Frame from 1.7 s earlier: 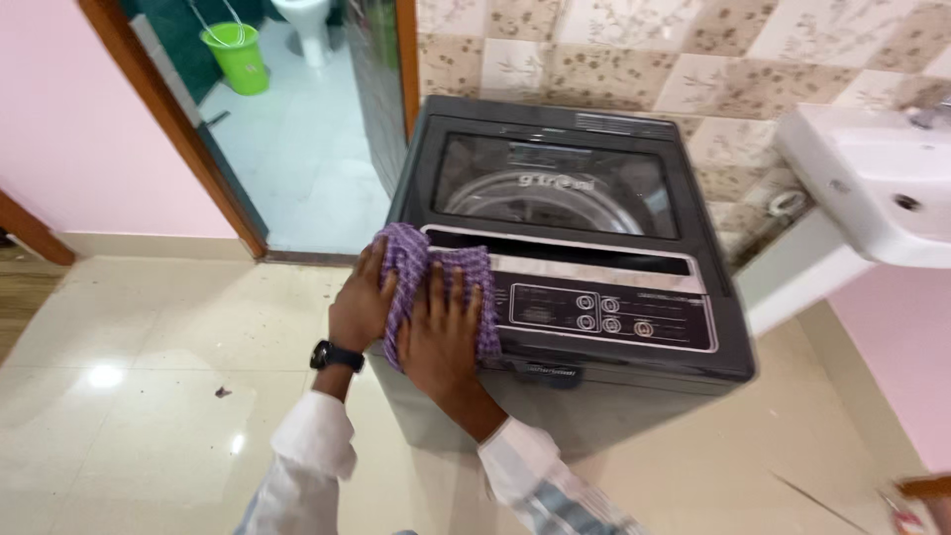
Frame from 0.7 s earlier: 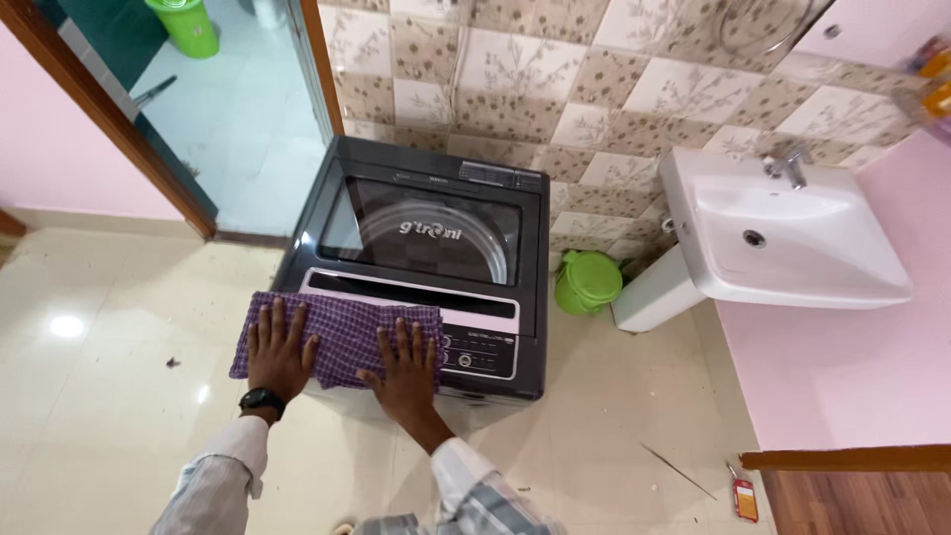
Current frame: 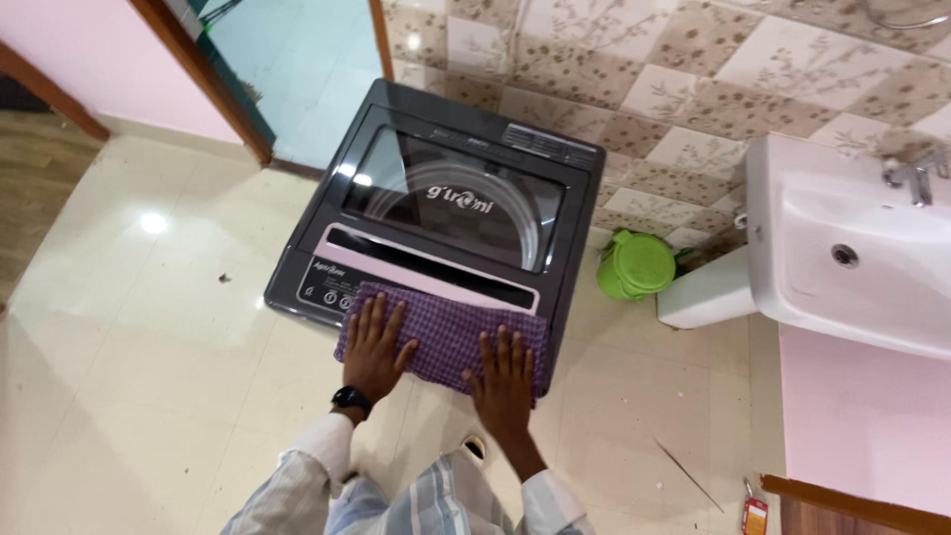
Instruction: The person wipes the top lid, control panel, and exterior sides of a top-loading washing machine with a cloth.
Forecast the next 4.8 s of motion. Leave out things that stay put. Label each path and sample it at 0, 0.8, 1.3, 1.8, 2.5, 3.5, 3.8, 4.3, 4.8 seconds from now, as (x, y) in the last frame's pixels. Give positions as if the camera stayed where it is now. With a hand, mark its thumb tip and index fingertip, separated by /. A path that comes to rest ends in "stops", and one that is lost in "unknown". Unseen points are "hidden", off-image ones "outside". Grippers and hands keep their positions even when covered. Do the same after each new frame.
purple checkered cloth: (443, 339) (297, 257) (324, 203) (363, 151) (362, 162) (468, 192) (526, 216) (440, 189) (336, 160)
left hand: (412, 341)/(398, 302) (275, 253)/(270, 214) (311, 191)/(317, 157) (354, 150)/(371, 124) (366, 137)/(391, 122) (478, 184)/(511, 181) (534, 207)/(570, 206) (450, 176)/(484, 176) (345, 148)/(376, 152)
right hand: (467, 369)/(487, 333) (299, 307)/(329, 276) (311, 231)/(349, 214) (357, 172)/(387, 155) (345, 181)/(382, 194) (449, 196)/(478, 222) (504, 217)/(527, 249) (416, 193)/(438, 222) (312, 161)/(331, 189)

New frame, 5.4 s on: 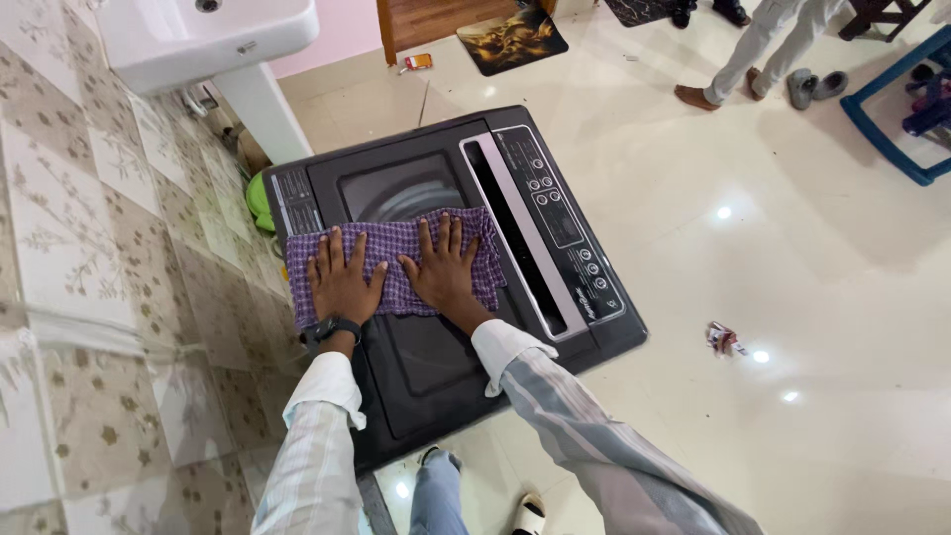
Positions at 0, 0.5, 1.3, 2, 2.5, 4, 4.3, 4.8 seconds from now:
purple checkered cloth: (391, 267) (345, 160) (452, 413) (503, 278) (548, 301) (571, 355) (570, 321) (520, 170)
left hand: (383, 262)/(360, 231) (335, 159)/(317, 139) (445, 421)/(412, 392) (495, 273)/(477, 245) (539, 298)/(519, 265) (588, 367)/(556, 395) (583, 370)/(562, 405) (537, 170)/(510, 187)
right hand: (400, 255)/(425, 218) (352, 157)/(358, 128) (467, 418)/(459, 379) (509, 273)/(511, 249) (557, 305)/(547, 285) (581, 347)/(547, 338) (585, 347)/(550, 343) (522, 167)/(485, 153)

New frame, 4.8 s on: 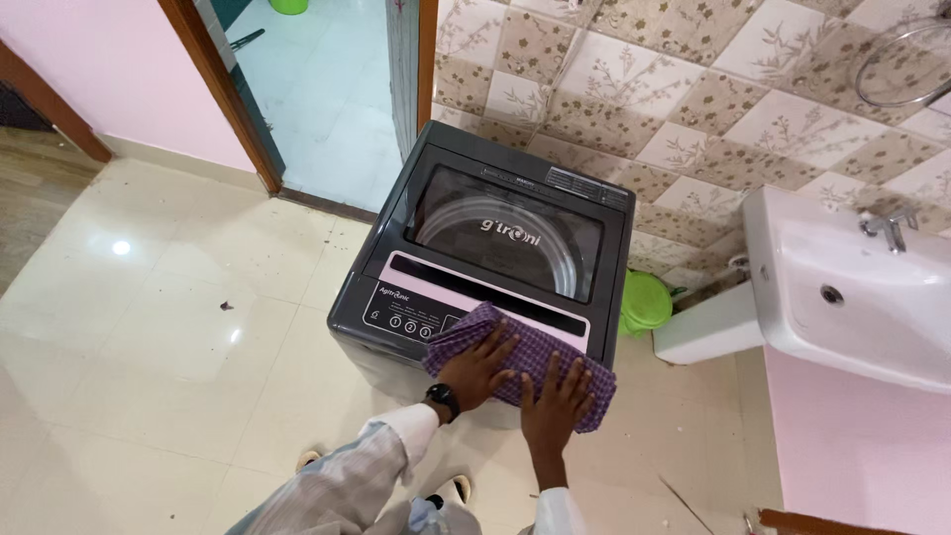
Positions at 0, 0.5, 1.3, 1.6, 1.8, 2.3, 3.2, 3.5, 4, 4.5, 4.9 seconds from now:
purple checkered cloth: (523, 364) (431, 310) (350, 272) (376, 215) (400, 181) (421, 153) (375, 234) (350, 278) (430, 307) (403, 309) (542, 349)
left hand: (511, 373)/(515, 335) (429, 316)/(429, 282) (342, 280)/(357, 251) (372, 206)/(387, 184) (396, 174)/(408, 153) (416, 150)/(435, 137) (377, 231)/(402, 223) (339, 277)/(366, 272) (429, 305)/(454, 310) (398, 314)/(428, 315) (537, 352)/(564, 349)
right hand: (525, 376)/(558, 353) (448, 334)/(476, 308) (347, 304)/(370, 284) (367, 223)/(394, 204) (388, 186)/(414, 174) (411, 167)/(439, 158) (351, 245)/(386, 248) (333, 294)/(364, 308) (423, 319)/(448, 337) (387, 324)/(414, 341) (541, 362)/(572, 372)

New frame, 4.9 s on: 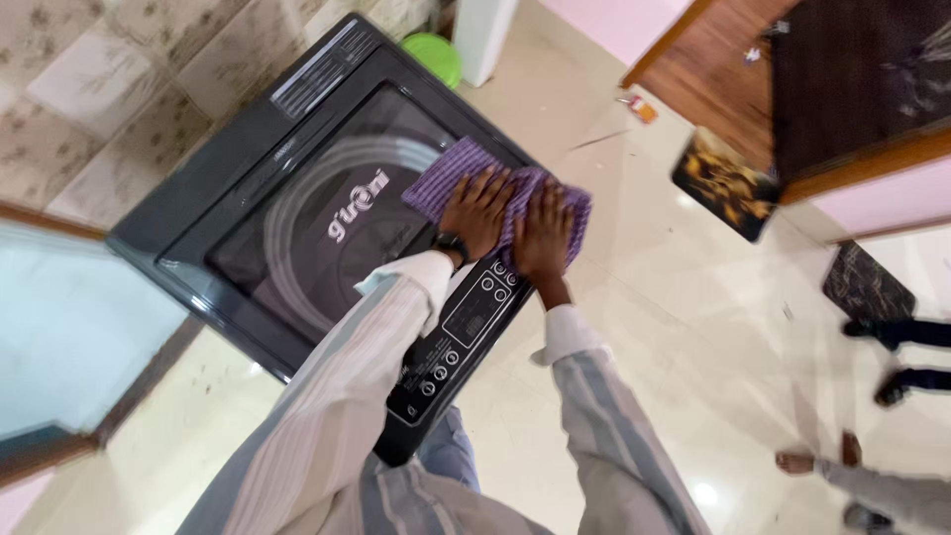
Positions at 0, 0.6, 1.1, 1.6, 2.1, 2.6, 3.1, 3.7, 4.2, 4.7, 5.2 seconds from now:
purple checkered cloth: (502, 205) (400, 378) (353, 430) (477, 286) (427, 376) (517, 266) (493, 216) (486, 190) (536, 205) (549, 204) (534, 157)
left hand: (503, 212)/(510, 181) (401, 392)/(378, 356) (352, 469)/(319, 443) (490, 304)/(453, 278) (436, 401)/(385, 391) (546, 298)/(510, 272) (501, 220)/(459, 198) (512, 196)/(471, 184) (569, 218)/(530, 228) (580, 206)/(549, 222) (564, 143)/(541, 167)
right hand: (517, 212)/(538, 184) (437, 369)/(425, 325) (360, 419)/(348, 381) (496, 266)/(486, 228) (456, 379)/(427, 339) (540, 249)/(531, 206) (489, 185)/(484, 138) (476, 160)/(449, 120) (534, 182)/(496, 169) (543, 182)/(510, 174) (521, 124)/(490, 124)

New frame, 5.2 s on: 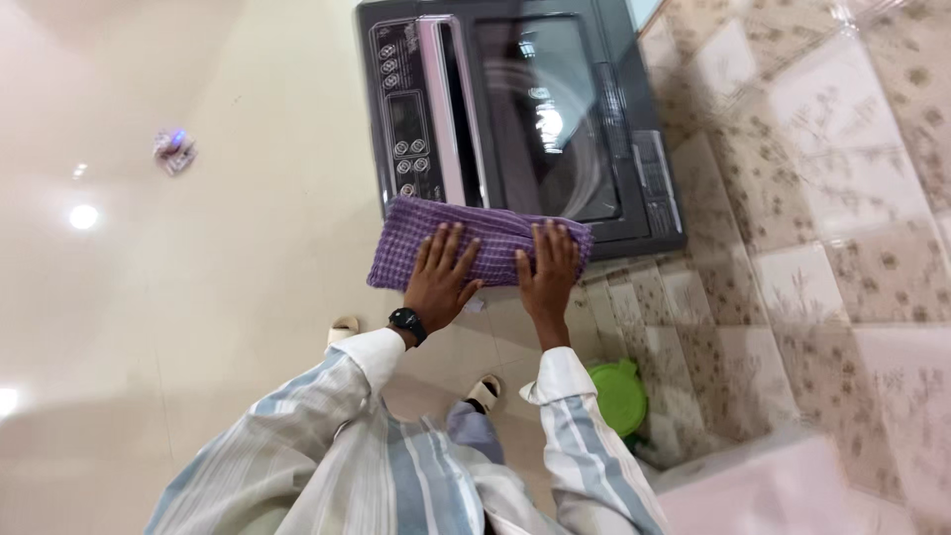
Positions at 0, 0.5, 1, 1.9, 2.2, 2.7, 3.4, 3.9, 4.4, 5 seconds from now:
purple checkered cloth: (480, 248) (498, 264) (497, 217) (465, 16) (452, 66) (455, 28) (409, 93) (452, 130) (555, 37) (571, 131)
left hand: (476, 282)/(467, 241) (498, 278)/(488, 246) (489, 229)/(477, 198) (442, 38)/outside (437, 80)/(413, 48) (424, 45)/outside (371, 104)/(319, 92) (442, 138)/(418, 109) (548, 43)/outside (560, 155)/(563, 126)
right hand: (515, 258)/(530, 233) (536, 273)/(550, 246) (546, 221)/(548, 195) (502, 32)/outside (484, 70)/(516, 33) (482, 47)/(504, 4) (415, 100)/(402, 75) (481, 132)/(504, 106) (621, 32)/outside (619, 137)/(657, 113)

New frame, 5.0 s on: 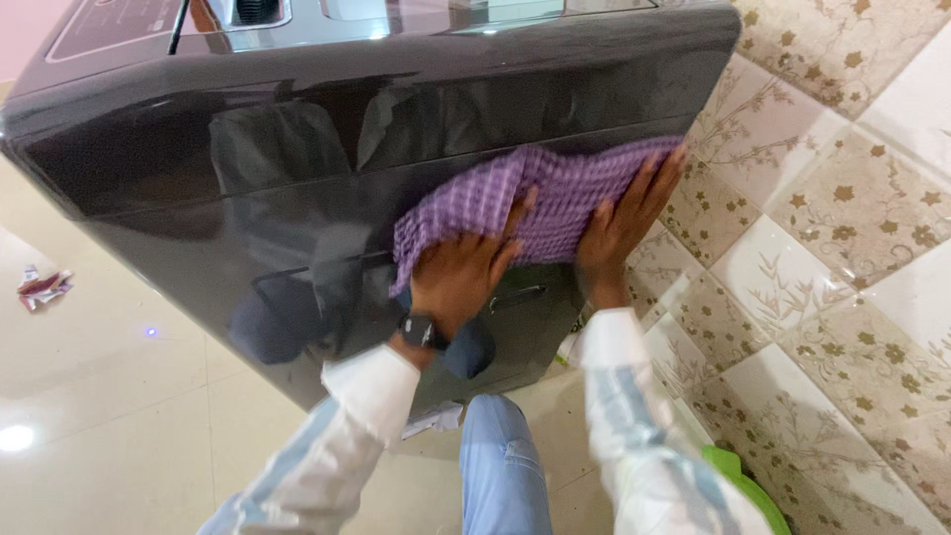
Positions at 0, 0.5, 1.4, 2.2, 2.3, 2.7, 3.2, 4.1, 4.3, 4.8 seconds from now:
purple checkered cloth: (535, 208) (550, 231) (527, 262) (418, 290) (411, 286) (339, 27) (386, 125) (362, 10) (356, 23) (389, 175)
left hand: (526, 242)/(519, 197) (505, 287)/(513, 268) (502, 300)/(496, 289) (379, 311)/(364, 294) (366, 314)/(352, 302) (270, 75)/outside (315, 164)/(268, 119) (286, 11)/outside (272, 38)/outside (321, 187)/(299, 133)
right hand: (608, 208)/(653, 164) (602, 209)/(637, 183) (559, 225)/(597, 194) (449, 284)/(481, 256) (442, 277)/(471, 247) (432, 34)/outside (443, 140)/(479, 84) outside (471, 25)/outside (488, 147)/(513, 97)

